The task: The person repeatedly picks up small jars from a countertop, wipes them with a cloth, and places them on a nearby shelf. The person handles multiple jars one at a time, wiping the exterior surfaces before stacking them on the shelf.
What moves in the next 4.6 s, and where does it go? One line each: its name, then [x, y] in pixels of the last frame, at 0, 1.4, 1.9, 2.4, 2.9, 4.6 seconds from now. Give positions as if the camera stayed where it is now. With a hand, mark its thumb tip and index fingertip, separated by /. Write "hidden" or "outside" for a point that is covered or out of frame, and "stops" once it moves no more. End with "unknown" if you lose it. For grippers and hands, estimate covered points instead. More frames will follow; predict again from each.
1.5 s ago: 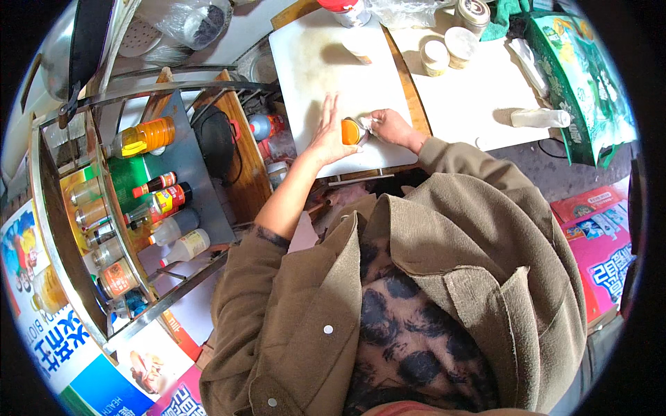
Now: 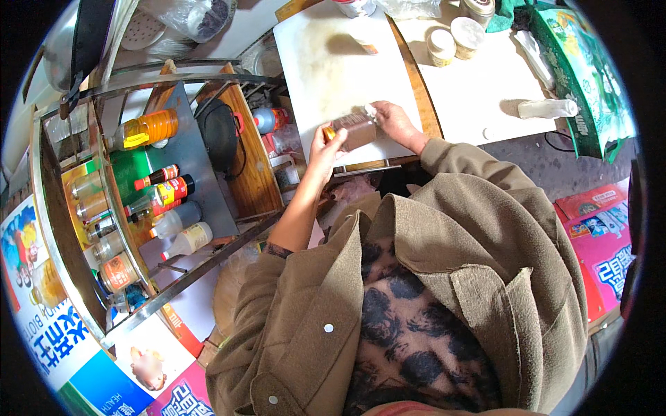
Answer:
small white wiping cloth: [371, 113] [391, 111] [393, 112] [396, 111] [404, 112] [397, 136]
orange-lidded jar of brown spice: [351, 131] [98, 197] [105, 200] [100, 156] [98, 153] [90, 167]
left hand: [345, 129]/[335, 121] [86, 193]/[84, 203] [95, 194]/[88, 200] [92, 158]/[79, 164] [90, 155]/[84, 163] [386, 49]/[364, 31]
right hand: [372, 112]/[366, 104] [385, 99]/[385, 106] [390, 96]/[386, 104] [397, 96]/[393, 104] [408, 99]/[404, 107] [411, 146]/[393, 128]

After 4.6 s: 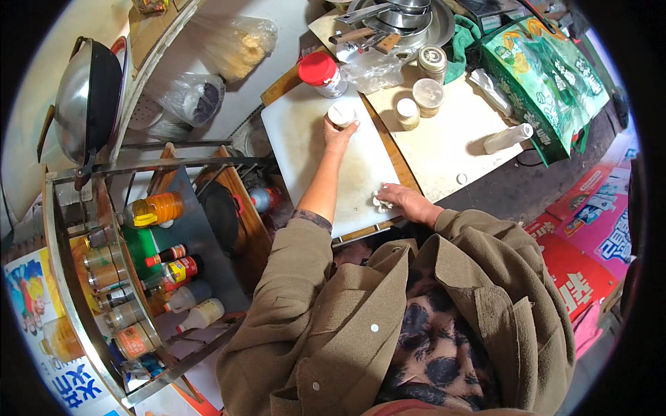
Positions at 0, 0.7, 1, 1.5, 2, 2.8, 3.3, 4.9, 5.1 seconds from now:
small white wiping cloth: [382, 201] [349, 179] [352, 183] [384, 163] [375, 162] [343, 183] [332, 206] [350, 189] [370, 172]
white spice bottle with yellow-orange label: [341, 114] [349, 144] [352, 157] [356, 179] [348, 187] [336, 206] hidden [342, 204] [339, 198]
left hand: [361, 123]/[339, 108] [378, 180]/[361, 169] [372, 172]/[358, 161] [378, 185]/[350, 160] [350, 195]/[333, 173] [343, 214]/[334, 194] [350, 210]/[339, 195] [345, 204]/[335, 186] [313, 188]/[322, 192]
right hand: [396, 207]/[377, 195] [349, 180]/[340, 167] [359, 185]/[347, 169] [382, 151]/[378, 157] [370, 161]/[364, 152] [345, 187]/[343, 180] [339, 203]/[333, 196] [354, 194]/[348, 186] [365, 175]/[361, 167]

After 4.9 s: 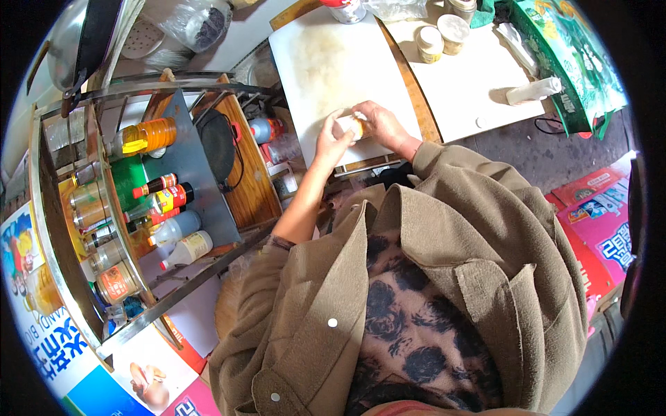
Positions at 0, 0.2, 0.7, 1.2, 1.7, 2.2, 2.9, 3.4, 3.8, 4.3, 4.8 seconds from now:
small white wiping cloth: [360, 115] [384, 99] [382, 131] [383, 146] [379, 141] [316, 72] [320, 65] [333, 129] [347, 107] [367, 111] [392, 114]
white spice bottle with yellow-orange label: [351, 127] [350, 117] [336, 105] [327, 112] [311, 121] [313, 107] [326, 90] [276, 100] [83, 160] [88, 157] [92, 165]
left hand: [354, 130]/[344, 112] [320, 108]/[329, 116] [330, 73]/[320, 92] [323, 79]/[316, 78] [295, 98]/[300, 75] [275, 85]/[288, 76] [288, 97]/[307, 97] [277, 116]/[239, 92] [66, 148]/[75, 155] [80, 150]/[73, 161] [85, 164]/[73, 174]
right hand: [364, 121]/[358, 112] [379, 101]/[375, 94] [363, 134]/[354, 104] [359, 166]/[347, 106] [365, 136]/[343, 103] [323, 79]/[306, 75] [330, 54]/[308, 54] [321, 105]/[315, 130] [346, 90]/[338, 106] [367, 93]/[359, 104] [394, 100]/[389, 107]

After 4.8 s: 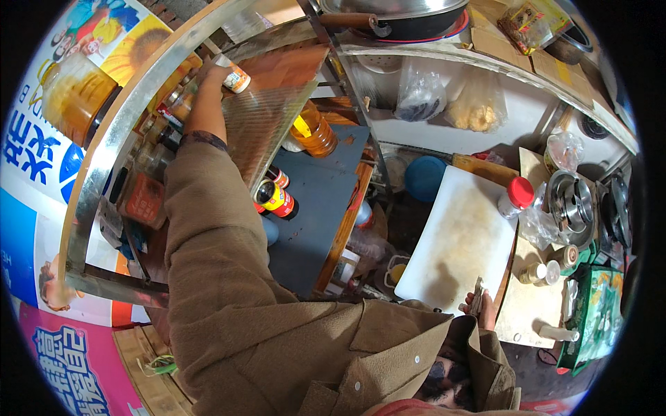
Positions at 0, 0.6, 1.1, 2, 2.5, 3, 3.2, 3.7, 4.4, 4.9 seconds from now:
small white wiping cloth: [477, 297] [472, 297] [506, 296] [477, 303] [471, 287] [511, 281] [513, 277] [527, 276] [520, 294] [531, 261]
white-capped bottle of pale yellow powder: [533, 274] [533, 274] [533, 274] [471, 287] [473, 287] [477, 286] [489, 284] [503, 276] [496, 264] [508, 277]
left hand: [232, 67]/[212, 58] [219, 74]/[218, 66] [327, 28]/[331, 23] [465, 309]/[469, 269] [472, 295]/[473, 280] [478, 281]/[485, 272] [486, 271]/[498, 267] [520, 298]/[507, 264] [499, 297]/[499, 248] [503, 327]/[507, 252]
right hand: [487, 290]/[477, 290] [481, 291]/[474, 291] [508, 291]/[514, 290] [477, 302]/[485, 281] [467, 289]/[471, 281] [520, 271]/[510, 261] [522, 277]/[519, 256] [529, 281]/[528, 257] [541, 290]/[537, 258] [534, 269]/[524, 248]

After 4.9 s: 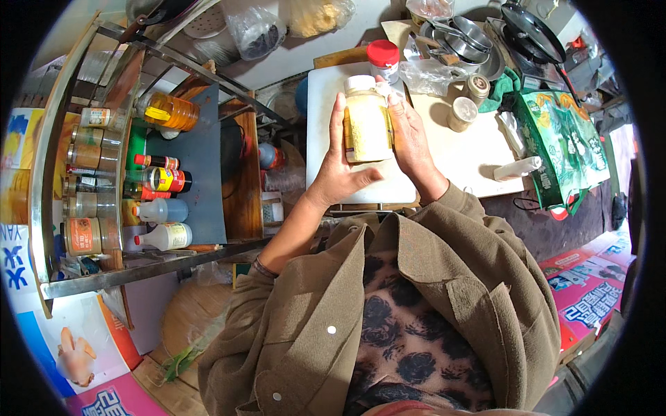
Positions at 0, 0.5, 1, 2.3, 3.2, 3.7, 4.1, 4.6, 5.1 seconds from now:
small white wiping cloth: [388, 94] [392, 118] [366, 122] [358, 105] [351, 147] [348, 166] [363, 154] [370, 157] [370, 162]
white-capped bottle of pale yellow powder: [366, 121] [364, 117] [350, 116] [337, 114] [355, 158] [263, 125] [102, 121] [99, 149] [100, 139]
left hand: [388, 171]/[335, 96] [376, 149]/[330, 90] [382, 157]/[335, 93] [359, 149]/[328, 105] [351, 144]/[335, 128] [253, 113]/[238, 104] [85, 109]/[86, 108] [94, 134]/[83, 143] [100, 143]/[85, 134]
right hand: [393, 97]/[374, 88] [392, 104]/[382, 80] [370, 126]/[376, 89] [360, 98]/[363, 73] [371, 134]/[350, 140] [347, 154]/[338, 167] [363, 139]/[355, 151] [371, 143]/[361, 154] [372, 149]/[363, 158]

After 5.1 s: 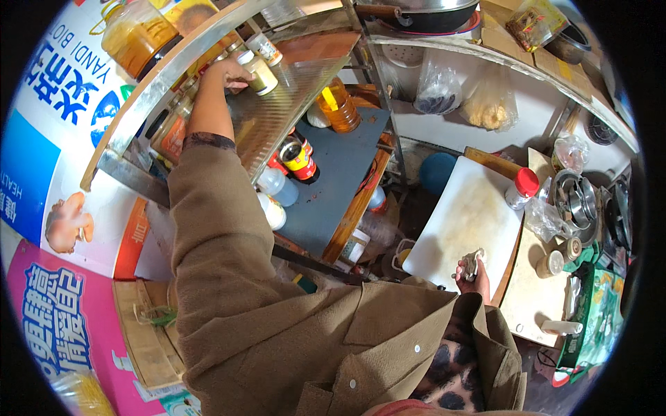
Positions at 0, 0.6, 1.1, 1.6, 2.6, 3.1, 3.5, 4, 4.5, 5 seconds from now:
small white wiping cloth: [471, 265] [478, 277] [487, 282] [496, 279] [510, 273] [468, 269] [471, 275] [502, 290] [489, 269] [467, 257]
white-capped bottle of pale yellow powder: [257, 73] [273, 58] [262, 56] [280, 57] stops
clear-lidded jar of beige powder: [551, 264] [551, 264] [551, 264] [552, 265] [482, 273] [482, 273] [483, 273] [483, 274] [474, 270] [456, 267]
left hand: [258, 76]/[244, 55] [271, 60]/[254, 36] [270, 29]/[260, 14] [481, 206]/[500, 188] [470, 295]/[470, 251] [479, 275]/[484, 257] [470, 269]/[479, 263] [473, 292]/[477, 248] [456, 281]/[469, 246] [446, 284]/[453, 252]
right hand: [480, 256]/[468, 258] [487, 269]/[473, 271] [498, 270]/[486, 272] [535, 270]/[559, 275] [509, 262]/[510, 262] [470, 271]/[472, 253] [472, 279]/[476, 262] [517, 277]/[505, 277] [500, 262]/[490, 259] [467, 253]/[466, 260]

